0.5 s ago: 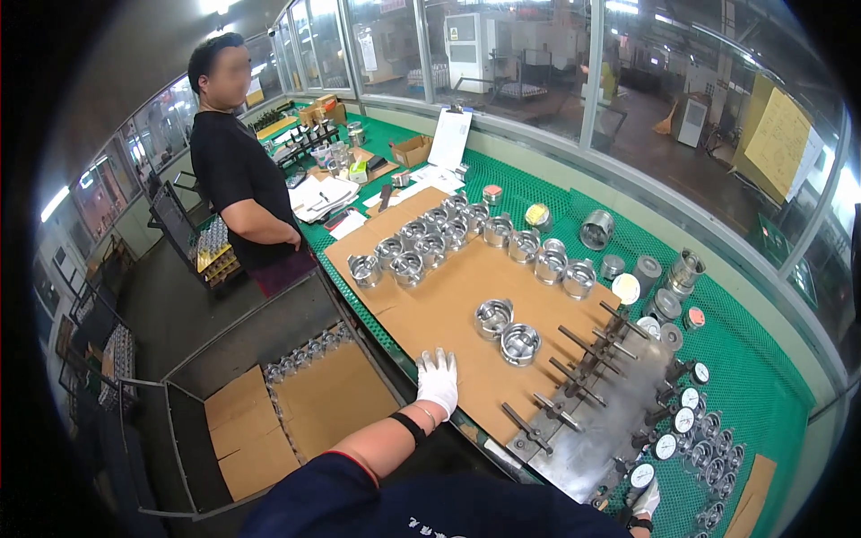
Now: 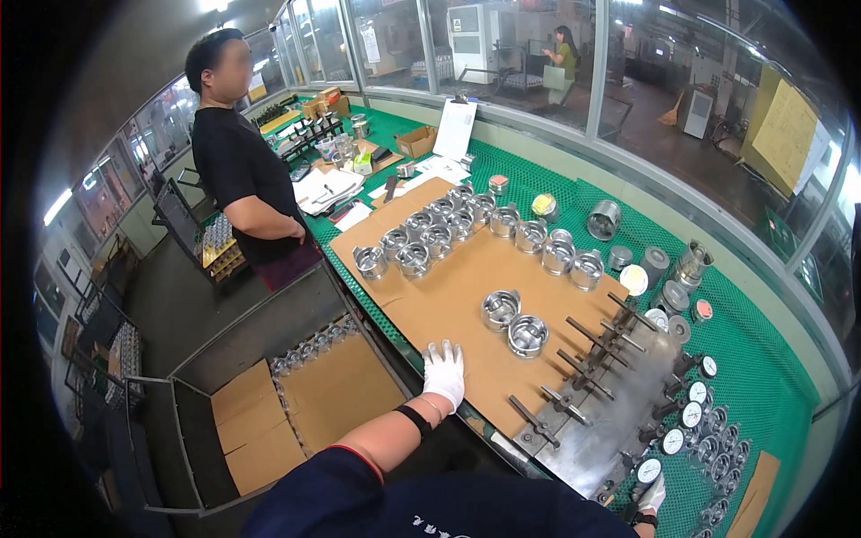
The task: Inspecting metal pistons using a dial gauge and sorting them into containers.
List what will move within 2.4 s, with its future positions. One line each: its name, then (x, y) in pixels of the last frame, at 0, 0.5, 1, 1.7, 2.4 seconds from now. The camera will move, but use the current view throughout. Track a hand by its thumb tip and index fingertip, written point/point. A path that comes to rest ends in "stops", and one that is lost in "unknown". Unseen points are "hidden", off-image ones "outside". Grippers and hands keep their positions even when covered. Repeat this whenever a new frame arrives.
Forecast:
left hand: (452, 375)/(455, 346) (454, 375)/(456, 345) (453, 376)/(456, 346) (433, 363)/(446, 346) (424, 331)/(432, 308)
right hand: (668, 470)/(652, 472) (665, 472)/(649, 476) (665, 472)/(648, 477) (680, 487)/(666, 492) (652, 492)/(665, 490)

